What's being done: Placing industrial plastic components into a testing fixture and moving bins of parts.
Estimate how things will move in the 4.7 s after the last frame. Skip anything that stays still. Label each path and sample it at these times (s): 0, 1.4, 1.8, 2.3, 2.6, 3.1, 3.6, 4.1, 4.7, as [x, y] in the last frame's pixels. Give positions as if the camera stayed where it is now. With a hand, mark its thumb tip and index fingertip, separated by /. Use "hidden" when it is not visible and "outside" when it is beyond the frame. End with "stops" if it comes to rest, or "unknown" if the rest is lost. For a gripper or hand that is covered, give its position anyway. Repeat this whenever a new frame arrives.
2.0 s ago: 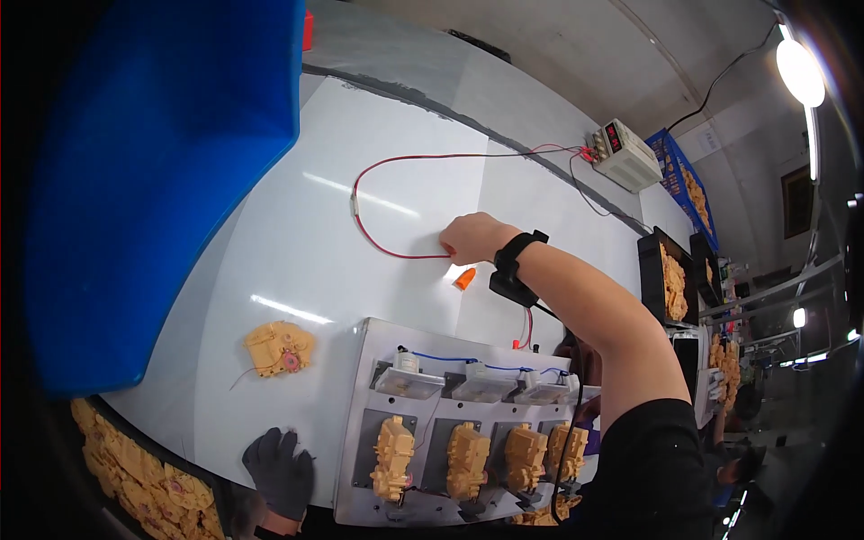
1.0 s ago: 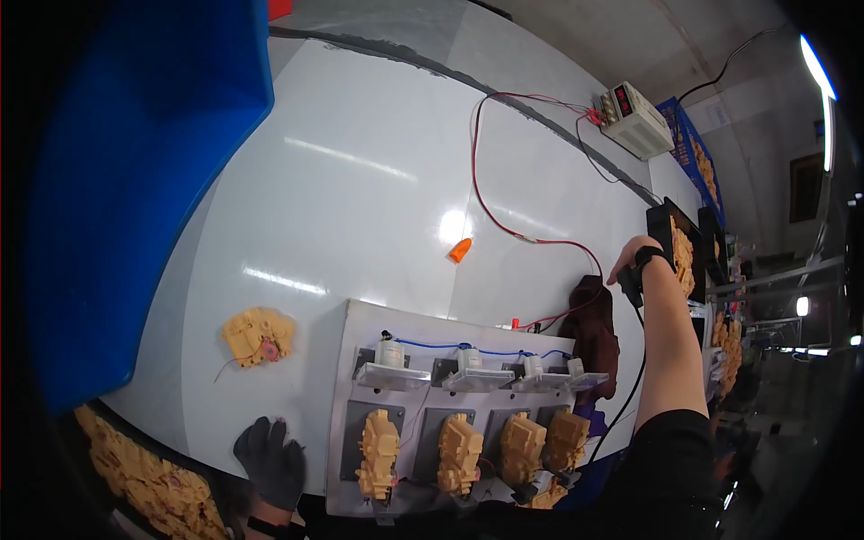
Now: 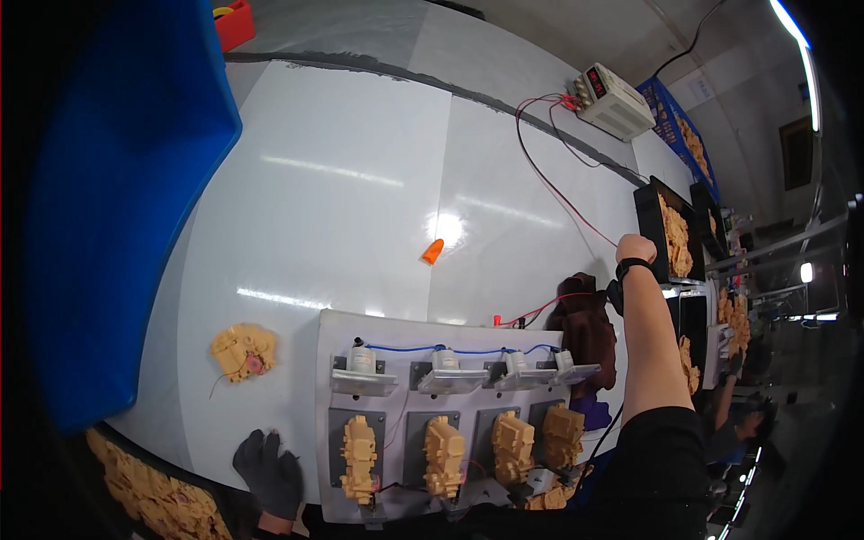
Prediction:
red and black power cable: [567, 204] [596, 203] [575, 198] stops
maroon cloth: [585, 331] [585, 331] [597, 342] [760, 226] [434, 163] [638, 176] [522, 182] [623, 216] [603, 332]
small orange finger cot: [433, 251] [433, 251] [433, 251] [433, 251] [433, 251] [557, 214] hidden hidden [593, 213]
left hand: [283, 460]/[270, 438] [278, 457]/[263, 434] [278, 457]/[265, 433] [284, 452]/[274, 428] [283, 452]/[272, 431] [283, 453]/[274, 430] [275, 450]/[263, 425] [282, 452]/[263, 428] [279, 423]/[245, 393]
right hand: [626, 253]/[626, 253] [595, 293]/[606, 289] [621, 343]/[617, 332] [736, 260]/[724, 236] [518, 158]/[497, 133] [673, 147]/[670, 129] [584, 164]/[584, 153] [682, 204]/[682, 195] [634, 432]/[642, 409]

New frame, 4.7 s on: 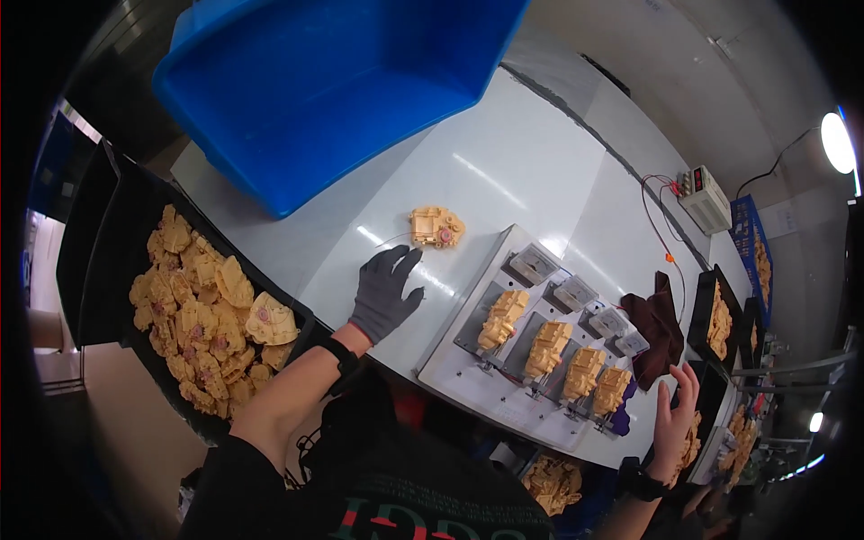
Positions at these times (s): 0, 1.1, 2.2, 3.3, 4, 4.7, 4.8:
tan plastic component: [436, 227] [456, 270] [554, 233] hidden hidden hidden hidden
large empty blue bin: [331, 88] [331, 88] [331, 88] [335, 59] [348, 70] [93, 238] [79, 257]
left hand: [420, 291]/[420, 251] [460, 284]/[455, 279] [519, 221]/[523, 206] [320, 470]/[313, 452] [341, 504]/[346, 501] [187, 490]/[186, 485] [166, 473]/[163, 466]
right hand: [666, 385]/[674, 370] [470, 458]/[475, 446] [503, 464]/[509, 450] outside outside unknown

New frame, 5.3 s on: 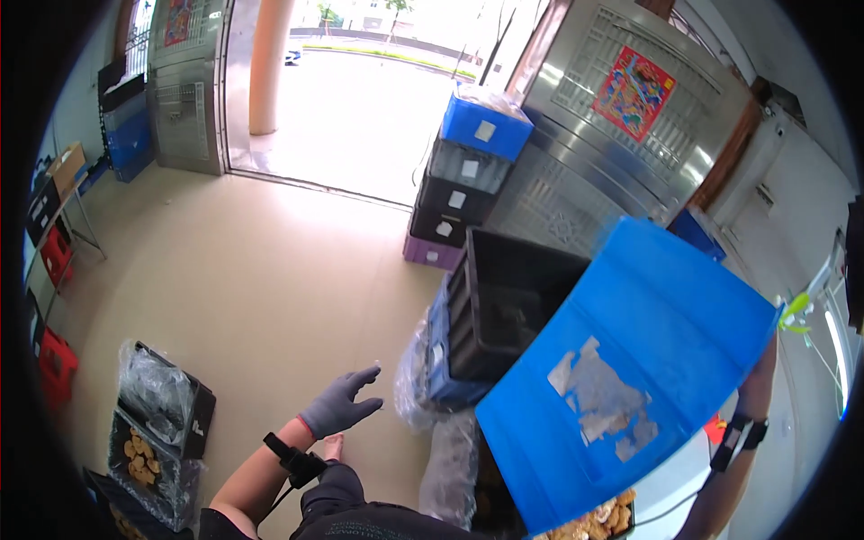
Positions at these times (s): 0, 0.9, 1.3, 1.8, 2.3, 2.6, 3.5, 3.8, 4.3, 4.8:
large empty blue bin: [624, 378] [589, 337] [576, 316] [588, 325] [564, 290] [553, 283] [562, 285] [579, 290] stops
left hand: [379, 403]/[376, 366] [504, 224]/[514, 214] [499, 231]/[514, 229] [537, 199]/[548, 218] [513, 185]/[521, 188] [514, 180]/[521, 186] [508, 170]/[516, 169] [493, 186]/[500, 195] [367, 380]/[376, 384] [375, 426]/[375, 420]
right hand: [773, 316]/[755, 304] [614, 215]/[605, 236] [609, 250]/[619, 254] [572, 399]/[592, 420] [588, 355]/[594, 365] [581, 338]/[593, 348] [574, 302]/[582, 319] [463, 374]/[478, 391] [233, 458]/[231, 458] [218, 437]/[219, 438]

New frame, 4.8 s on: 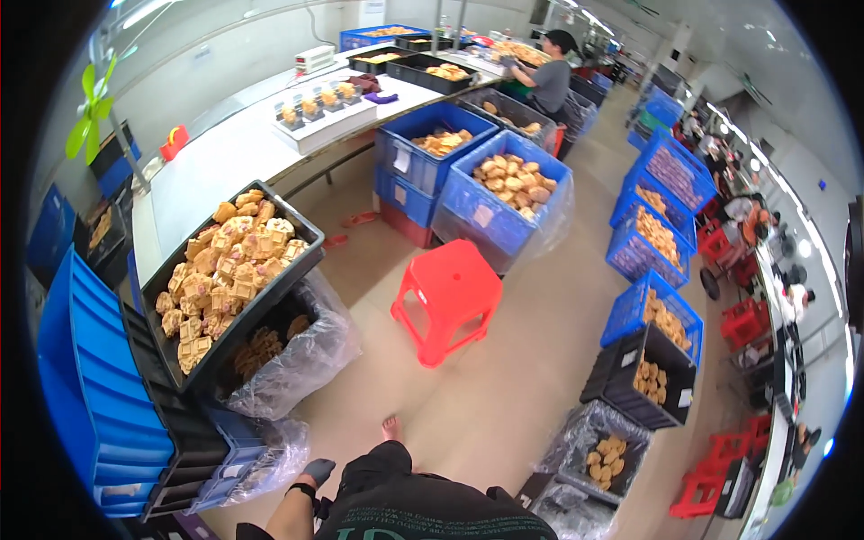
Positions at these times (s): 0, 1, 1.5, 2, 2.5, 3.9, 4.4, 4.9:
left hand: [333, 463]/[331, 466] [404, 417]/[400, 423] [414, 475]/[412, 473] [413, 494]/[408, 490] [509, 534]/[511, 530] outside unknown
right hand: [499, 508]/[498, 506] [593, 397]/[594, 402] [537, 361]/[533, 362] [509, 355]/[513, 357] [413, 385]/[410, 381] [128, 513]/[130, 511] [118, 426]/[124, 424] [99, 363]/[104, 362]

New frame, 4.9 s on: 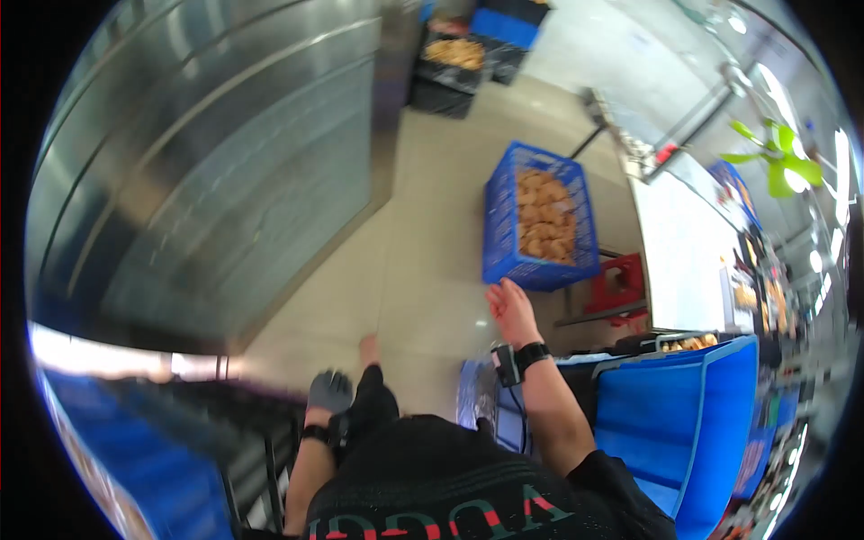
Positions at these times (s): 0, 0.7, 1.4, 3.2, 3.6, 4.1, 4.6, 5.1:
long metal hook rod: hidden [702, 97] [706, 79] outside outside outside outside outside
left hand: [329, 385]/[329, 384] [338, 268]/[335, 268] [428, 152]/[432, 158] [489, 288]/[488, 284] [449, 351]/[446, 346] [398, 459]/[395, 454] [455, 502]/[447, 499] [521, 513]/[513, 513]
right hand: [499, 279]/[494, 276] [627, 190]/[630, 191] [663, 122]/[651, 125] [391, 523]/[381, 503] outside outside outside outside

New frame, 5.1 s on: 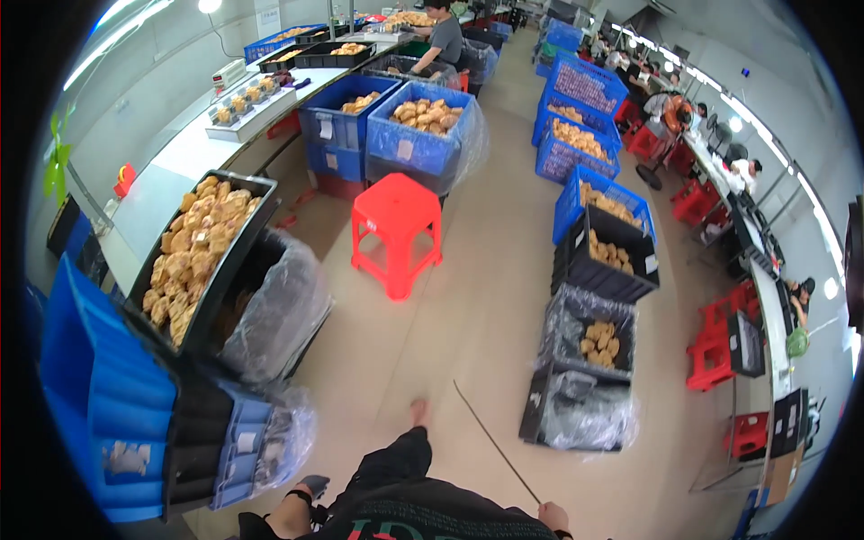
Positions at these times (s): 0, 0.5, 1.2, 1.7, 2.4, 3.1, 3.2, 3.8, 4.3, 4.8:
long metal hook rod: [497, 447] [529, 360] [546, 246] [539, 217] [538, 148] [536, 102] [537, 105] [532, 93] [535, 79] [530, 65]
left hand: [328, 477]/[328, 482] [381, 307]/[382, 311] [429, 267]/[431, 273] [477, 133]/[477, 137] [467, 117]/[466, 120] [488, 89]/[487, 94] [490, 80]/[487, 85] [498, 60]/[495, 65] [494, 54]/[491, 58] [500, 56]/[498, 60]
right hand: [541, 506]/[543, 511] [572, 404]/[572, 415] [595, 262]/[598, 272] [578, 255]/[578, 255] [565, 160]/[565, 164] [557, 107]/[560, 111] [556, 110]/[558, 115] [551, 98]/[552, 99] [545, 83]/[547, 85] [540, 67]/[541, 67]

